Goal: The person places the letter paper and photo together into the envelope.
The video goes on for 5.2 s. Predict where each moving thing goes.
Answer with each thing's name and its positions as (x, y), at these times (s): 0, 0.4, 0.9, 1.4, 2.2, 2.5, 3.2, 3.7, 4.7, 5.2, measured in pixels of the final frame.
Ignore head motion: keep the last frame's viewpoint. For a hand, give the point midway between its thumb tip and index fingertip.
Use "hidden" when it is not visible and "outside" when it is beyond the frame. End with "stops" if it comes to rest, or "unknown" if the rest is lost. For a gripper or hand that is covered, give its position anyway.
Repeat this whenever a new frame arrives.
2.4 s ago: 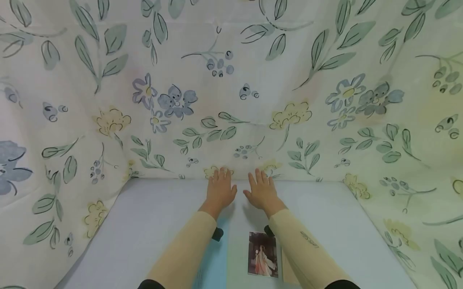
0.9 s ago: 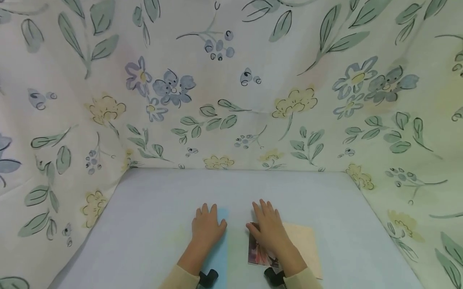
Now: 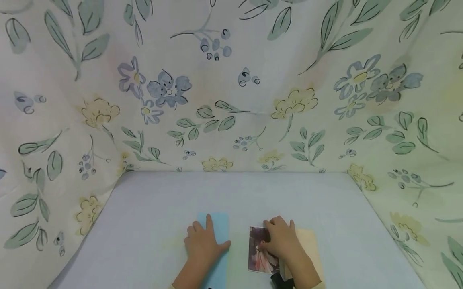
light blue envelope: (212, 254) (213, 250) (205, 250) (203, 250) (200, 247) (201, 245) (201, 245) (203, 244) (206, 244) (207, 243)
glossy photo: (263, 249) (263, 249) (263, 249) (263, 251) (259, 257) (268, 253) (278, 237) (269, 236) (260, 237) (258, 238)
left hand: (217, 230) (223, 236) (223, 243) (221, 248) (215, 246) (215, 245) (216, 246) (218, 245) (221, 244) (222, 244)
right hand: (261, 236) (260, 240) (260, 241) (263, 244) (269, 241) (281, 238) (295, 233) (287, 235) (277, 236) (273, 235)

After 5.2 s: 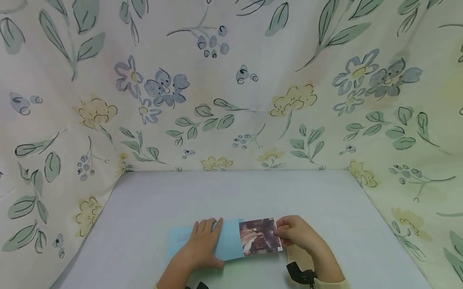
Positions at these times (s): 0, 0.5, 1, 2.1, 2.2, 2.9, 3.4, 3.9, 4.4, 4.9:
glossy photo: (259, 237) (247, 239) (244, 240) hidden hidden hidden hidden hidden hidden hidden
right hand: (274, 233) (262, 235) (255, 236) (246, 242) (246, 242) (241, 230) (247, 227) (246, 227) (246, 227) (242, 227)

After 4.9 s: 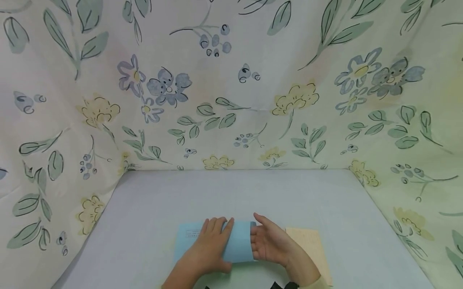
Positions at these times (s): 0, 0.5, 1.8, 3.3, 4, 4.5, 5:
folded cream letter paper: (307, 256) (307, 256) (307, 256) (307, 256) (307, 253) (307, 252) (298, 246)
right hand: (244, 226) (247, 223) (285, 219) (312, 239) (314, 239) (314, 234) (304, 228)

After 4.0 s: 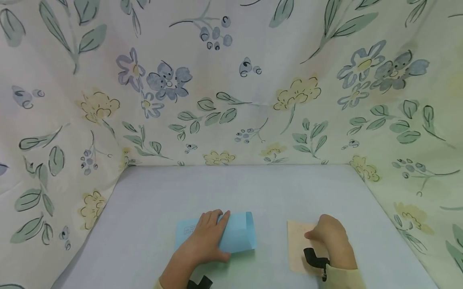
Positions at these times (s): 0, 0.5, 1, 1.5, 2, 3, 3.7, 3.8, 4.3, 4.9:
light blue envelope: (215, 235) (217, 235) (217, 234) (215, 234) (210, 231) (206, 228) (206, 228) (206, 228) stops
folded cream letter paper: (307, 247) (307, 247) (298, 241) (289, 223) (276, 209) (264, 211) (261, 214) (263, 217) (265, 219) (266, 221)
left hand: (229, 234) (230, 234) (230, 233) (229, 232) (224, 228) (219, 225) (220, 226) (221, 226) stops
right hand: (314, 234) (314, 229) (304, 223) (303, 208) (294, 209) (283, 208) (278, 218) (278, 220) stops

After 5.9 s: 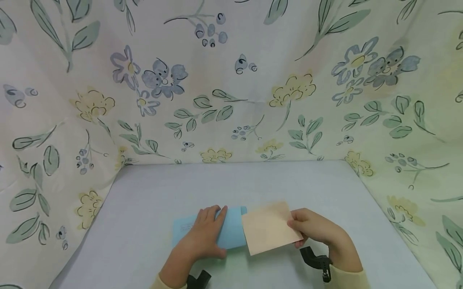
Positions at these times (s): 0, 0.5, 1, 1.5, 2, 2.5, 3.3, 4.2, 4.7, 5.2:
folded cream letter paper: (271, 228) (270, 222) (266, 219) (264, 216) (261, 213) (263, 209) (258, 213) (258, 217) (258, 221) (252, 224)
right hand: (286, 226) (285, 222) (279, 216) (279, 213) (277, 209) (276, 205) (269, 213) (275, 213) (275, 215) (263, 221)

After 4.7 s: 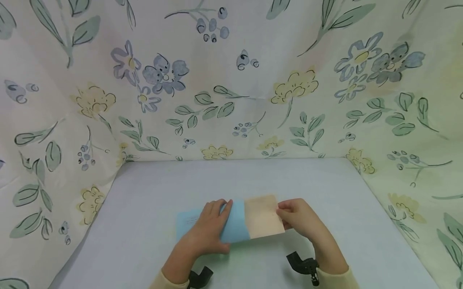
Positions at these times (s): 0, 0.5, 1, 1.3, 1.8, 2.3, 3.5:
right hand: (276, 212) (264, 218) (258, 221) (256, 221) (254, 223) (249, 228) (251, 223)

